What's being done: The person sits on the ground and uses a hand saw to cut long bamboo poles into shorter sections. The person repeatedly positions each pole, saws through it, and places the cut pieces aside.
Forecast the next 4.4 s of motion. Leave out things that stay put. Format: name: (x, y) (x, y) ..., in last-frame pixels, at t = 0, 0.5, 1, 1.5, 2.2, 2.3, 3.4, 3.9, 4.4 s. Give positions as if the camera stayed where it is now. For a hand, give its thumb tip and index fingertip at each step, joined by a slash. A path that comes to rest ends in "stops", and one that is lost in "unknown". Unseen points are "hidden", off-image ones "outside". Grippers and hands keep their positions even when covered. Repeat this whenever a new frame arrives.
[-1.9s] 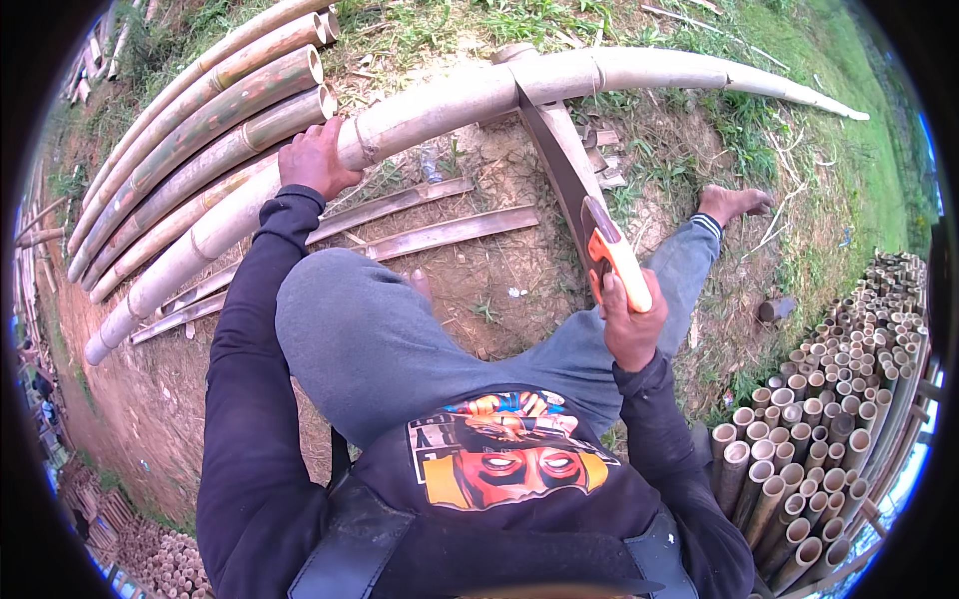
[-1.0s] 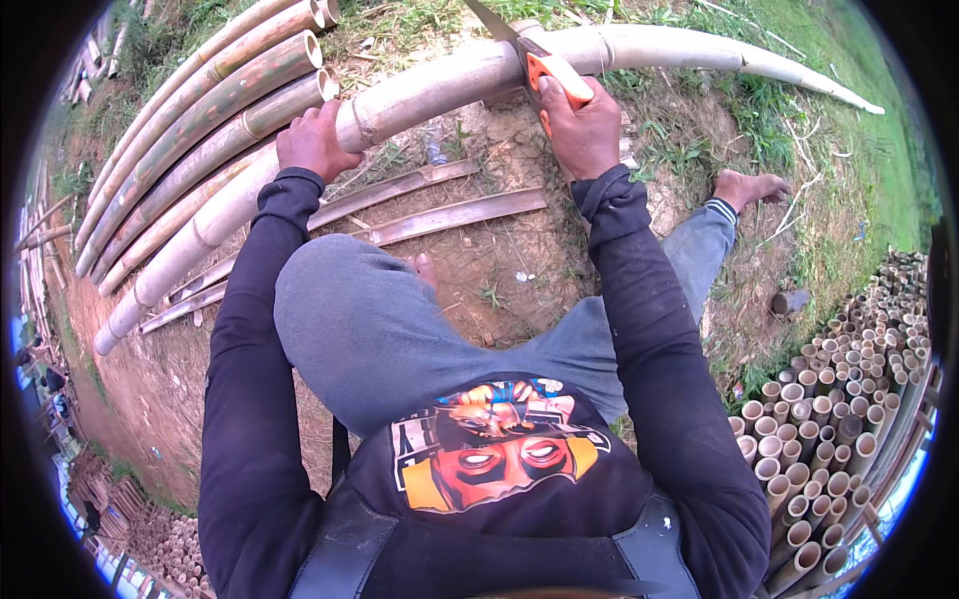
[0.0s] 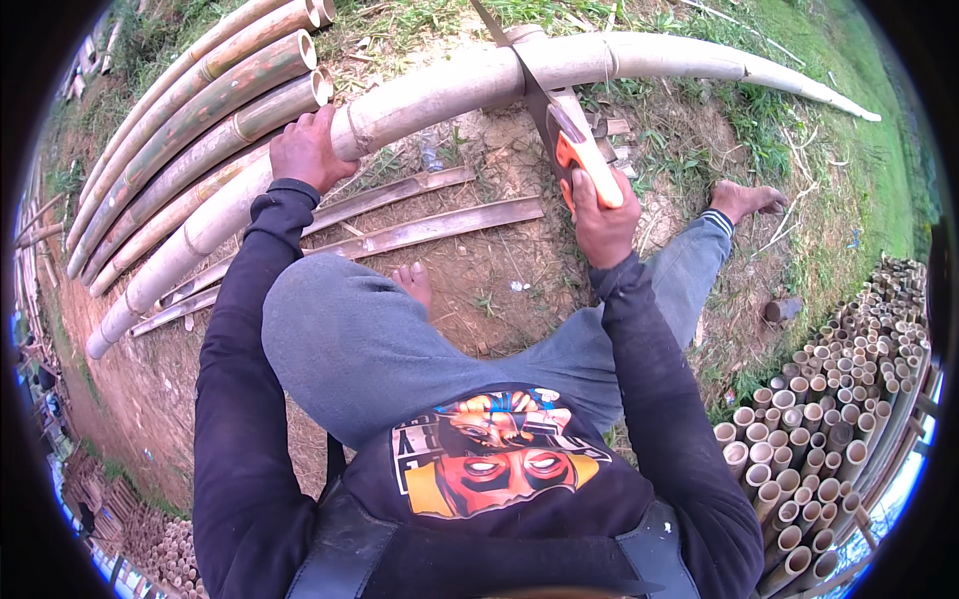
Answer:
hand saw with orange handle: (554, 127) (578, 191) (596, 226) (598, 224) (582, 193) (526, 66) (530, 79) (556, 139) (567, 182)
thick pale bamboo section: (264, 177) (265, 176) (265, 179) (265, 180) (266, 180) (264, 179) (274, 178) (274, 178) (313, 161)
long tapering pale bamboo pole: (712, 60) (709, 58) (705, 56) (706, 57) (699, 53) (707, 54) (709, 57) (706, 56) (693, 57)
right hand: (575, 173)/(581, 165) (601, 249)/(608, 237) (625, 309)/(629, 304) (630, 315)/(634, 307) (614, 252)/(620, 247) (554, 116)/(559, 119) (557, 130)/(562, 133) (576, 198)/(586, 193) (580, 251)/(592, 245)

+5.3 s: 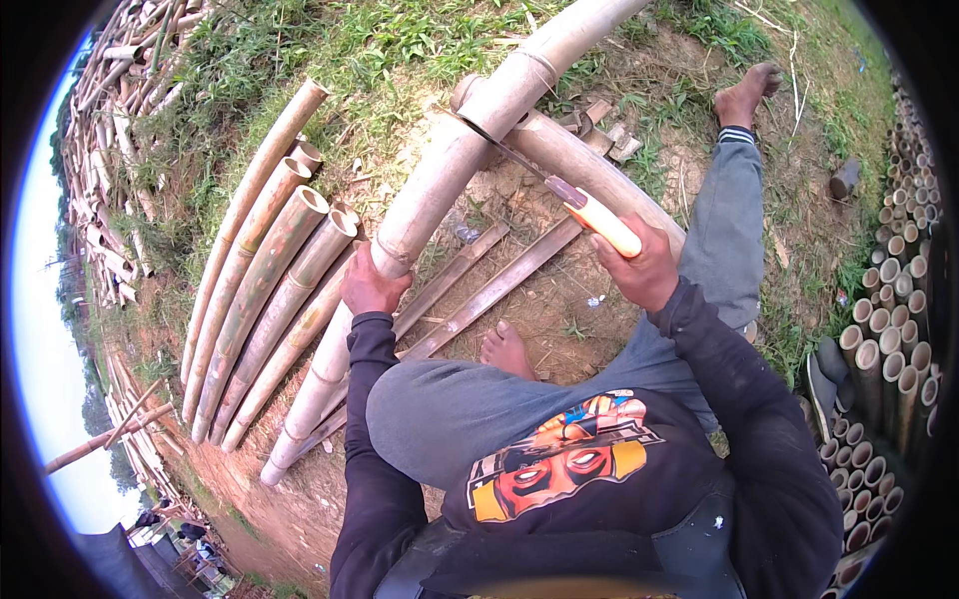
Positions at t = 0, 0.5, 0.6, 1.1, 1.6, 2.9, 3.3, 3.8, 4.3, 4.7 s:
hand saw with orange handle: (548, 180) (524, 173) (566, 221) (529, 250) stops
thick pale bamboo section: (372, 277) (376, 279) (379, 281) (390, 379) (399, 410) (252, 279) (265, 286) (292, 291) (280, 308) (269, 321)
left hand: (406, 274)/(369, 242) (404, 282)/(368, 250) (402, 286)/(367, 257) (463, 357)/(429, 311) (376, 438)/(382, 412) (266, 303)/(263, 324) (291, 288)/(277, 311) (339, 341)/(315, 373) (341, 354)/(334, 394) (356, 266)/(321, 259)
right hand: (596, 247)/(605, 237) (562, 223)/(572, 214) (609, 300)/(616, 279) (530, 195)/(531, 187) (586, 218)/(577, 218) (326, 142)/(335, 132) (352, 147)/(356, 141) (394, 190)/(401, 171) (353, 217)/(374, 210) (500, 321)/(492, 298)

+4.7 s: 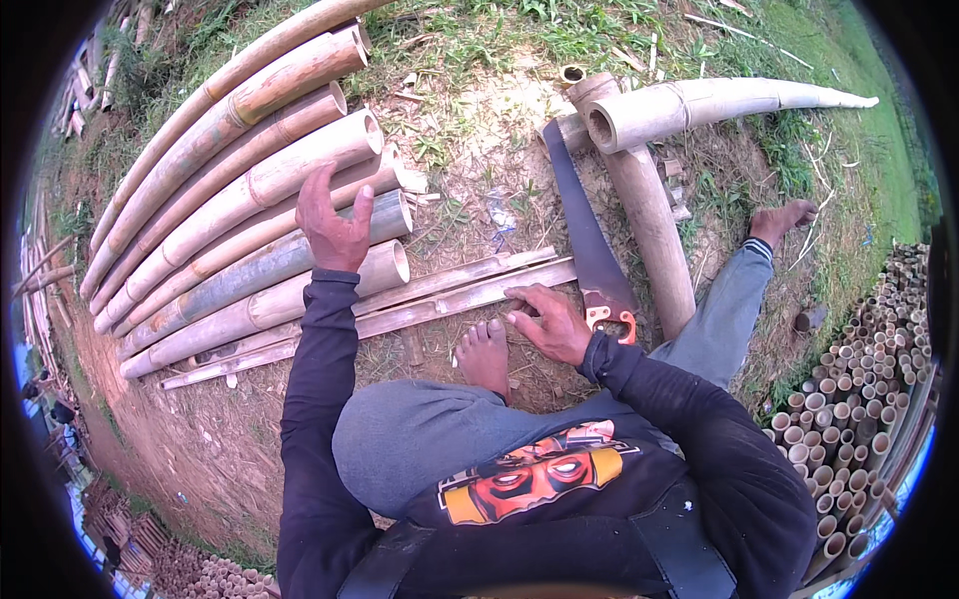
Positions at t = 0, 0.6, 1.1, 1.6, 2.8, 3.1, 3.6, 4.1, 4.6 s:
long tapering pale bamboo pole: (734, 97) (764, 100) (753, 111) (627, 184) (555, 170) stops
long split bamboo strip: (382, 320) (382, 320) (382, 320) (382, 320) (382, 320) (362, 307) (359, 317) (357, 325) (312, 356)
left hand: (370, 193)/(331, 166) (620, 139)/(609, 83) (547, 175)/(545, 101) (247, 385)/(199, 370) (318, 325)/(307, 321) (381, 332)/(362, 300) (374, 348)/(365, 331) (366, 351)/(358, 333) (314, 391)/(317, 383)
right hand: (512, 322)/(509, 294) (602, 336)/(599, 324) (606, 309)/(602, 300) (674, 138)/(639, 120) (557, 332)/(560, 301) (567, 313)/(559, 281) (557, 315)/(549, 283) (561, 301)/(549, 263) (533, 300)/(526, 265)

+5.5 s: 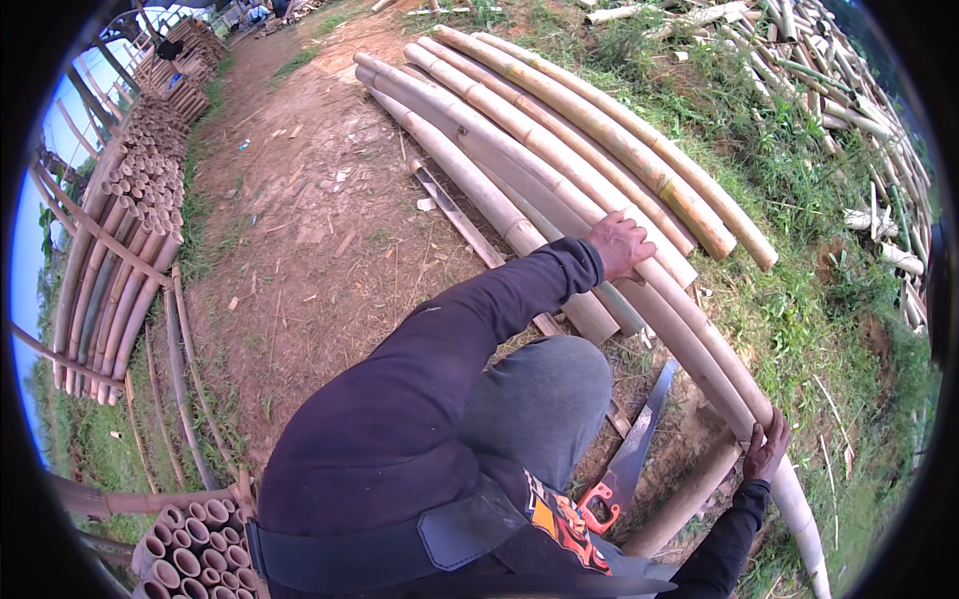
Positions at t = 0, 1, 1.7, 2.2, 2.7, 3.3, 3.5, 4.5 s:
hand saw with orange handle: (631, 454) (669, 459) (669, 527) (756, 587) (790, 541) (796, 517) (785, 516) (749, 536)
long tapering pale bamboo pole: (652, 299) (652, 299) (652, 299) (652, 299) (652, 299) (652, 299) (652, 299) (694, 349)
long split bamboo strip: (599, 222) (635, 269) (652, 259) (658, 264) (650, 264) (659, 276) (657, 277) (514, 288)
left hand: (635, 279)/(640, 250) (630, 272)/(639, 246) (631, 255)/(637, 225) (630, 253)/(636, 224) (623, 251)/(632, 225) (625, 255)/(633, 229) (624, 256)/(632, 231) (610, 230)/(621, 237)
right hand: (759, 423)/(778, 406) (622, 483)/(634, 481) (609, 536)/(627, 524) (687, 558)/(705, 557) (728, 514)/(738, 509) (747, 507)/(756, 500) (741, 514)/(752, 507) (685, 568)/(691, 562)

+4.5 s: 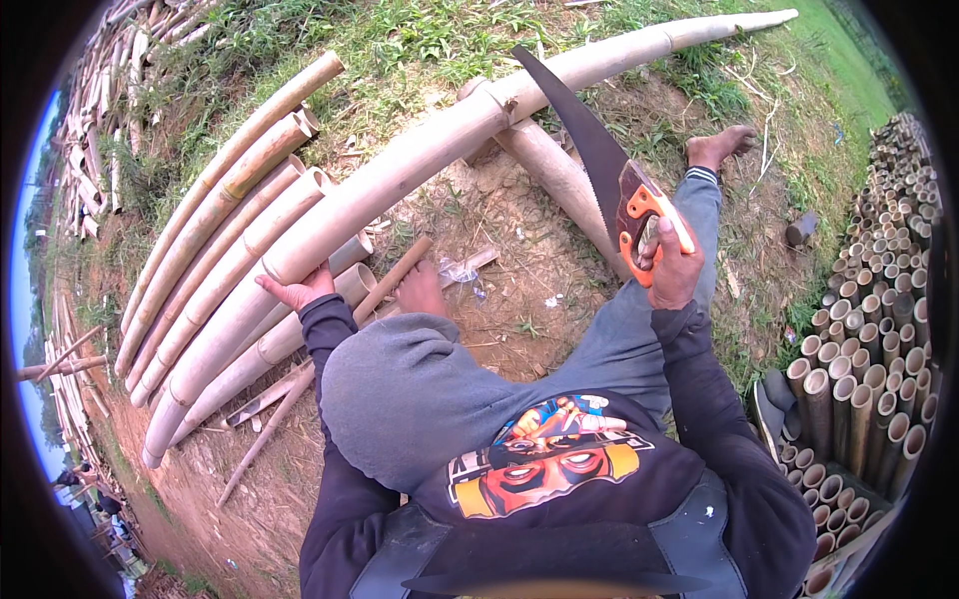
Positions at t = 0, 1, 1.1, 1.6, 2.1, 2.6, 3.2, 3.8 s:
hand saw with orange handle: (607, 168) (529, 154) (529, 157) (526, 171) (554, 159) (531, 173) (520, 167) (506, 149)
long tapering pale bamboo pole: (405, 165) (383, 182) (383, 182) (393, 175) (413, 158) (424, 159) stops
left hand: (251, 278)/(273, 248) (305, 284)/(305, 289) (343, 268)/(319, 261) (365, 234)/(328, 194) (466, 138)/(450, 120) (431, 117)/(421, 114) (454, 121)/(429, 127) (455, 119)/(429, 126)
right hand: (662, 219)/(657, 205) (574, 209)/(580, 180) (571, 213)/(580, 183) (572, 231)/(580, 197) (600, 235)/(613, 200) (573, 248)/(589, 211) (563, 243)/(578, 206) (546, 212)/(557, 177)

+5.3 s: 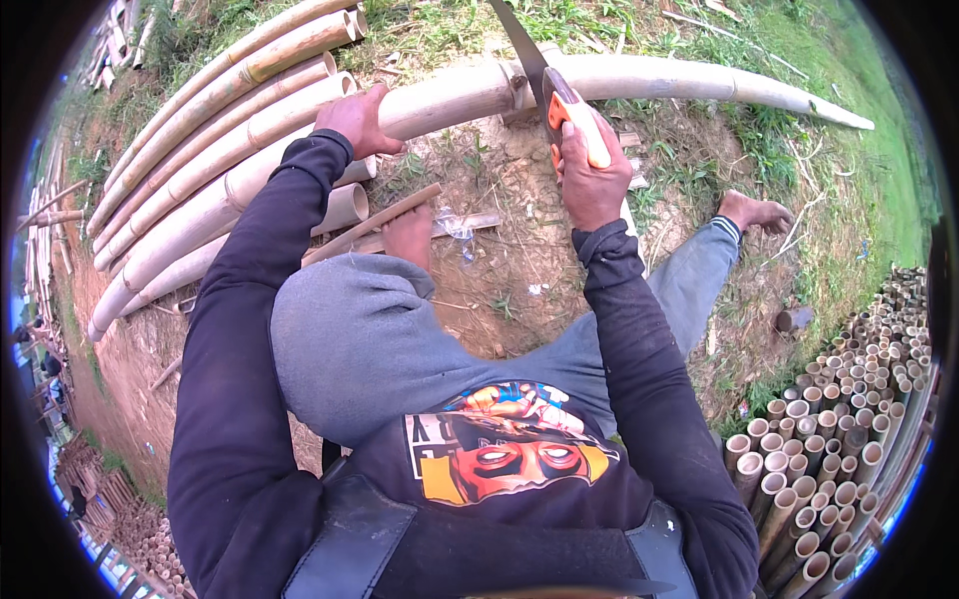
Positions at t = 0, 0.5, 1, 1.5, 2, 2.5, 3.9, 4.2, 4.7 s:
hand saw with orange handle: (545, 87) (557, 128) (571, 187) (579, 201) (585, 223) (585, 227) (533, 62) (596, 214) (589, 210)
left hand: (395, 149)/(381, 91) (376, 154)/(363, 95) (374, 154)/(362, 96) (372, 156)/(359, 101) (372, 155)/(360, 99) (374, 153)/(362, 100) (373, 161)/(357, 102) (372, 156)/(361, 100) (371, 153)/(359, 96)
right hand: (565, 146)/(577, 126) (575, 190)/(589, 171) (589, 254)/(605, 228) (599, 264)/(611, 236) (597, 292)/(612, 265) (600, 298)/(616, 266) (557, 115)/(569, 111) (614, 313)/(623, 294) (612, 304)/(624, 286)

